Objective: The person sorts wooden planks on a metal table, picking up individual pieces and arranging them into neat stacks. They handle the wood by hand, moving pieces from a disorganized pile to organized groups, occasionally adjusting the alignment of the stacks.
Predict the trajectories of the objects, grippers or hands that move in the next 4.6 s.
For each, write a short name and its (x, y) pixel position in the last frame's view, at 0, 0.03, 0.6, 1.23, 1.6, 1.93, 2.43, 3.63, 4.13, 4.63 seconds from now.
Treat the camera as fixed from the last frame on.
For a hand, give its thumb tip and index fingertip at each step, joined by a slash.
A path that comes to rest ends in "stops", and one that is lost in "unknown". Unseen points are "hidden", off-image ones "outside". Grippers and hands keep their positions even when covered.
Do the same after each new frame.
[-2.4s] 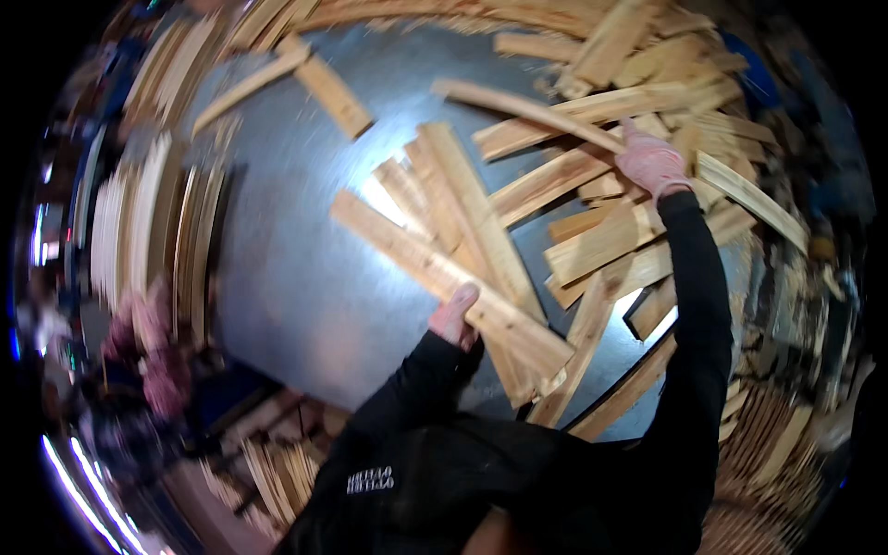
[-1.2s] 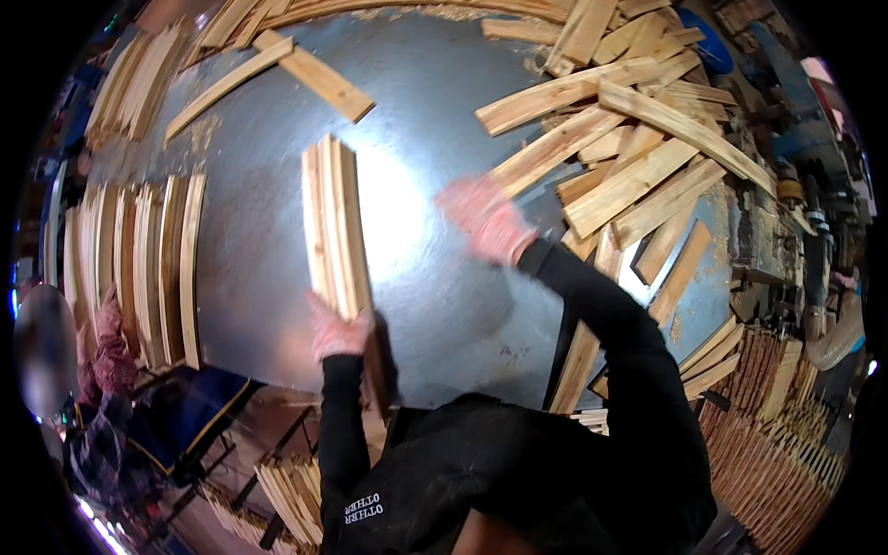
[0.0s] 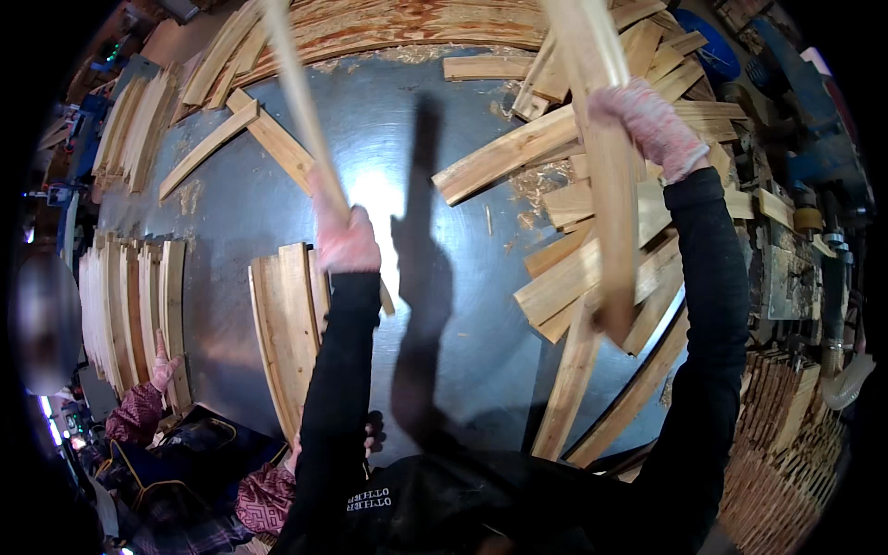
bundle of wooden planks: (305, 118) (348, 121) (451, 239) (399, 319) (371, 305) (352, 345) (343, 335) (323, 300) (268, 339) (261, 342)
wooden plank: (604, 153) (620, 168) (588, 280) (414, 333) (381, 303) (355, 344) (341, 344) (324, 329) (288, 372) (275, 362)
wooden plank: hidden hidden hidden hidden hidden (473, 134) (407, 293) (429, 307) stops
wooden plank: hidden hidden hidden hidden hidden hidden hidden (254, 342) (219, 426) hidden
left hand: (355, 203)/(322, 166) (379, 187)/(348, 147) (441, 319)/(449, 301) (429, 389)/(419, 364) (397, 389)/(345, 364) (349, 406)/(343, 370) (311, 378)/(337, 358) (344, 392)/(309, 383) (250, 461)/(245, 456) (284, 395)/(276, 383)
right hand: (595, 97)/(590, 97) (606, 97)/(595, 99) (609, 238)/(586, 215) (433, 422)/(439, 377) (395, 459)/(404, 415) (484, 204)/(488, 153) (438, 279)/(428, 238) (307, 348)/(329, 324) (265, 379)/(292, 351) (285, 278)/(280, 281)

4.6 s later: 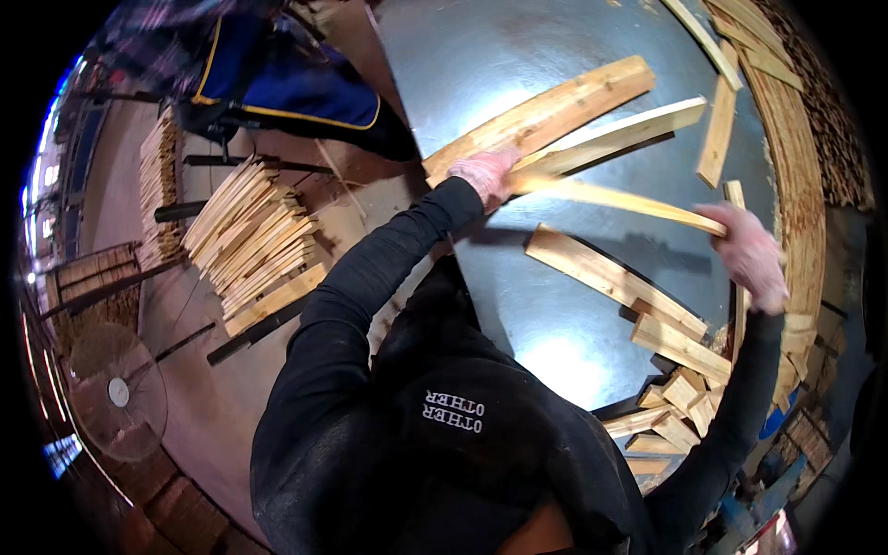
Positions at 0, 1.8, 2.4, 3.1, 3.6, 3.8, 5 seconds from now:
bundle of wooden planks: (541, 118) (658, 254) (586, 120) (590, 120) (580, 124) (569, 109) (598, 130)
wooden plank: (617, 201) (644, 343) hidden hidden hidden hidden hidden
bundle of wooden planks: hidden (734, 382) (728, 276) (713, 274) (721, 212) (740, 252) (805, 384)
left hand: (518, 178)/(515, 156) (654, 268)/(651, 261) (492, 161)/(490, 140) (509, 162)/(493, 140) (496, 181)/(491, 148) (480, 164)/(476, 131) (710, 256)/(701, 244)
right hand: (715, 231)/(703, 214) (644, 358)/(637, 329) (715, 318)/(741, 284) (701, 250)/(688, 233) (695, 235)/(709, 217) (732, 290)/(754, 264) (838, 360)/(831, 319)

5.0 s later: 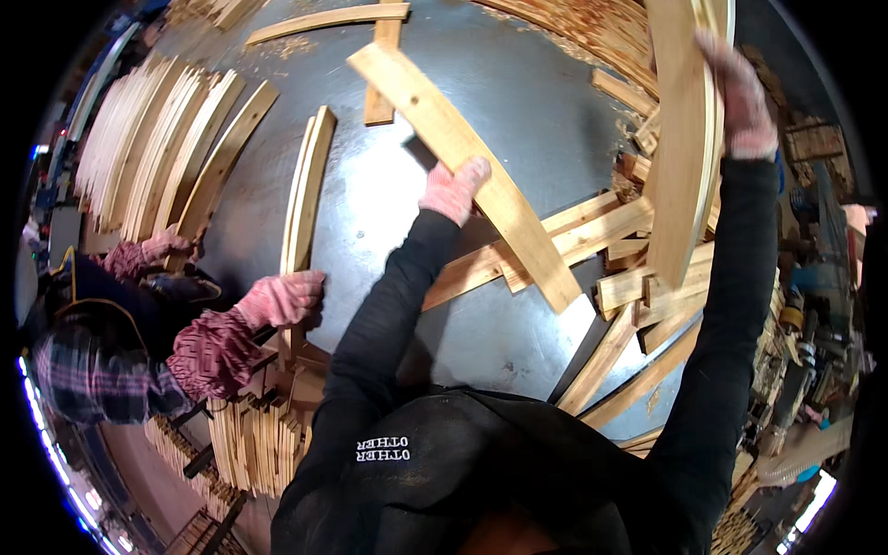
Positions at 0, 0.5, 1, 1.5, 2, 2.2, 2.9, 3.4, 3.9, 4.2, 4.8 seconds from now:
bundle of wooden planks: (687, 125) (496, 218) (456, 258) (484, 216) (327, 122) (318, 162) (290, 160) (293, 150) (274, 156) (268, 145) (290, 129)
bundle of wooden planks: (465, 166) (453, 225) (429, 262) (358, 213) (352, 239) stops
wooden plank: hidden hidden hidden (581, 124) (581, 124) (462, 74) (463, 80) (317, 166) (282, 156) (277, 146) (295, 132)
wooden plank: hidden hidden hidden hidden hidden (524, 189) (524, 189) (524, 189) (484, 128) (314, 142) hidden
left hand: (483, 163)/(478, 160) (471, 210)/(438, 188) (451, 213)/(397, 180) (341, 263)/(320, 222) (301, 249)/(289, 219) (285, 263)/(275, 234) (296, 204)/(292, 204) (298, 194)/(295, 188) (264, 239)/(247, 226) (250, 236)/(234, 228) (255, 252)/(232, 224)
right hand: (671, 54)/(627, 41) (488, 215)/(476, 208) (470, 233)/(464, 202) (490, 201)/(492, 178) (542, 130)/(548, 77) (569, 125)/(560, 90) (493, 137)/(512, 137) (342, 229)/(372, 178) (538, 175)/(536, 154) (352, 106)/(343, 109) (575, 137)/(587, 109)

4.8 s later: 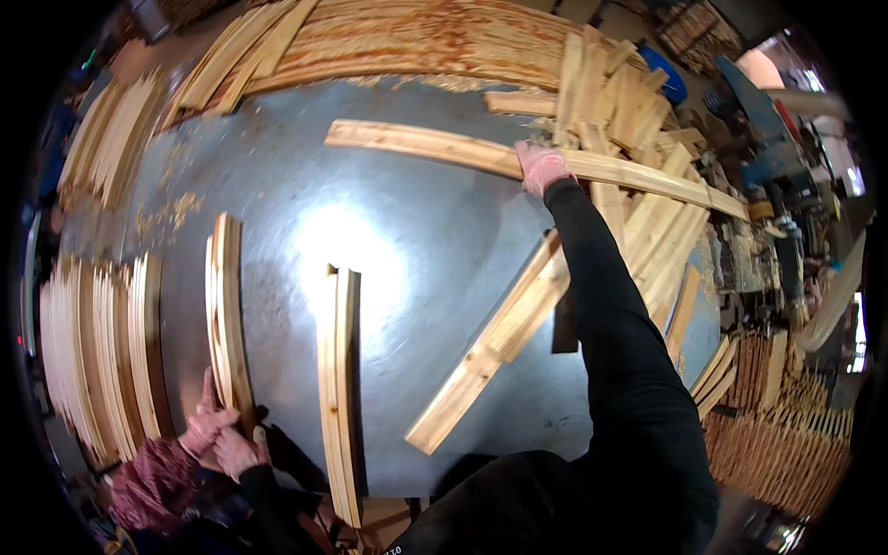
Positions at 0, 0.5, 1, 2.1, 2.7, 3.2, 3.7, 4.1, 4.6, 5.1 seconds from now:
bundle of wooden planks: (226, 312) (317, 346) hidden hidden hidden hidden hidden hidden hidden hidden
bundle of wooden planks: (339, 382) (433, 293) (420, 303) (441, 299) (437, 322) (299, 310) (336, 274) (308, 270) (284, 239) (284, 239)
wooden plank: (233, 312) (326, 346) hidden hidden hidden hidden hidden hidden hidden hidden
wooden plank: (458, 148) (535, 174) (481, 287) (478, 311) (452, 308) (300, 287) (341, 273) (312, 270) (287, 239) (287, 239)
wooden plank: hidden (632, 255) (632, 255) (574, 239) (450, 360) (297, 342) (328, 286) (302, 273) (277, 239) (277, 239)
wooden plank: hidden hidden (639, 204) (639, 204) (518, 191) (442, 262) (362, 284) (333, 281) (299, 240) (299, 240)
bundle of wooden planks: hidden hidden hidden hidden hidden hidden hidden (600, 167) (531, 154) (517, 279)
left hand: (260, 437)/(224, 422) (480, 318)/(488, 298) (467, 329)/(475, 320) (502, 332)/(479, 323) (462, 354)/(455, 346) (329, 351)/(292, 343) (356, 295)/(305, 308) (329, 318)/(287, 300) (389, 391)/(337, 378) (533, 312)/(539, 301)
right hand: (498, 176)/(497, 142) (563, 231)/(556, 181) (522, 325)/(519, 305) (560, 256)/(579, 226) (562, 201)/(557, 157) (472, 261)/(461, 248) (362, 315)/(355, 303) (349, 333)/(345, 319) (563, 192)/(553, 145) (523, 252)/(513, 260)

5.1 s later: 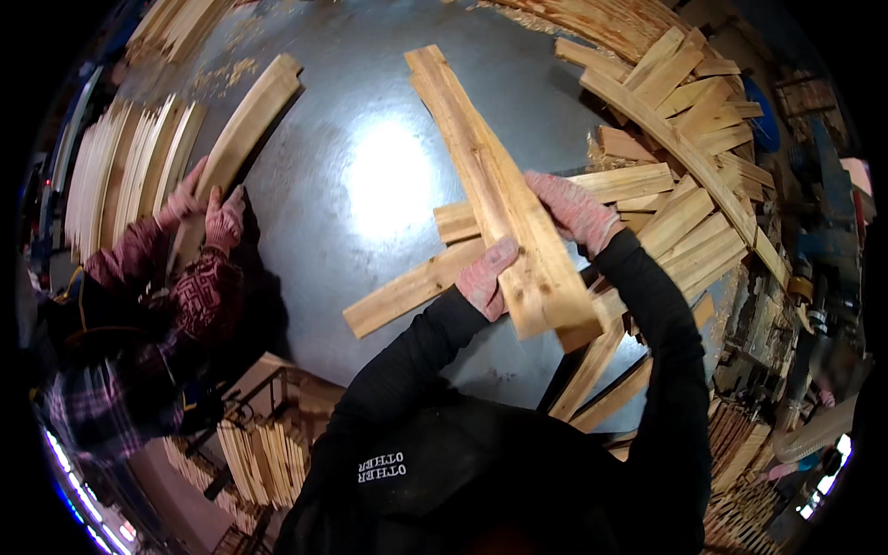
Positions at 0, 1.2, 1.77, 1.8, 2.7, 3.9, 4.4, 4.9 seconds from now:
bundle of wooden planks: (499, 194) (451, 211) (391, 210) (396, 210) (296, 174) (252, 135) (252, 135) hidden
wooden plank: (666, 139) (666, 139) (454, 153) (437, 165) (307, 175) (262, 138) (262, 138) hidden
bundle of wooden planks: hidden hidden hidden hidden (546, 105) (454, 164) (442, 168) (430, 177)
wooden plank: hidden hidden hidden hidden hidden (683, 188) (564, 127) (430, 217)
left hand: (512, 242)/(527, 236) (445, 270)/(443, 263) (410, 261)/(410, 256) (417, 258)/(417, 254) (294, 288)/(254, 254) (476, 220)/(485, 215) (464, 229)/(463, 226) (448, 238)/(446, 229)
right hand: (530, 184)/(519, 191) (578, 178)/(604, 132) (472, 160)/(480, 144) (456, 168)/(467, 153) (540, 131)/(551, 91) (484, 189)/(489, 177) (601, 160)/(608, 126) (532, 192)/(518, 140)

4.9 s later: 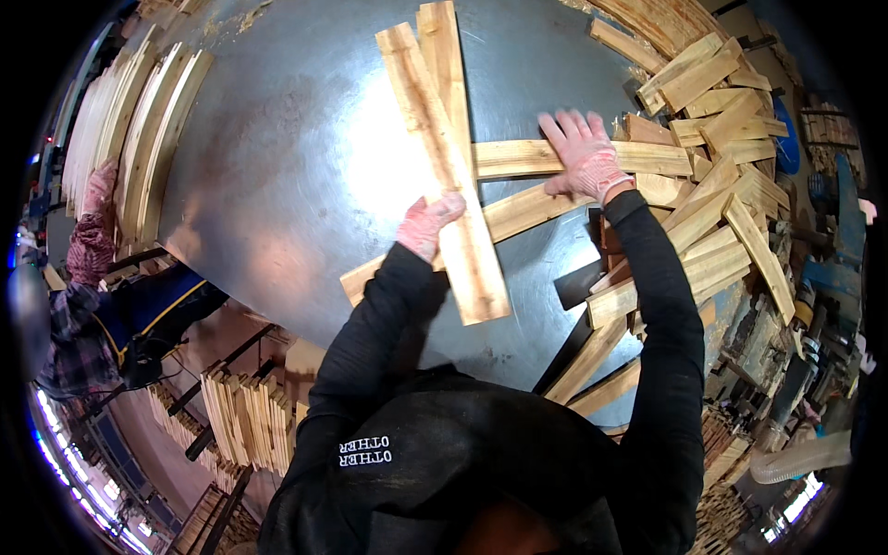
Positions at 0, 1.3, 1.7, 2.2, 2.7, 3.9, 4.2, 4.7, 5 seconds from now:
wooden plank: (493, 222) (464, 142) (396, 155) (335, 170) (333, 155) (287, 135) (204, 135) stops
bundle of wooden planks: (447, 139) (259, 210) (346, 199) (291, 168) (297, 135) (269, 138) (197, 135) stops
wooden plank: (444, 180) (274, 197) (373, 185) (326, 182) (326, 170) (299, 133) hidden hidden hidden
wooden plank: (569, 158) (267, 211) (363, 192) (324, 177) (326, 160) (286, 135) hidden hidden hidden
wooden plank: hidden (602, 133) (602, 133) (516, 63) (496, 39) hidden hidden hidden hidden
wooden plank: hidden hidden hidden hidden hidden (495, 209) (476, 197) (427, 194) (395, 181)
wooden plank: hidden hidden hidden hidden hidden (538, 105) (538, 105) (538, 113) (503, 166)
left hand: (458, 205)/(457, 196) (300, 280)/(316, 248) (395, 231)/(389, 214) (353, 263)/(371, 246) (359, 255)/(360, 237) (350, 215)/(333, 191) (387, 315)/(360, 273) (444, 247)/(445, 242) (420, 214)/(423, 210)
right hand: (552, 170)/(546, 115) (524, 176)/(534, 139) (423, 163)/(431, 158) (568, 83)/(560, 60) (567, 89)/(557, 61) (332, 282)/(364, 272) (453, 211)/(490, 176) (604, 166)/(607, 122) (477, 121)/(506, 91)

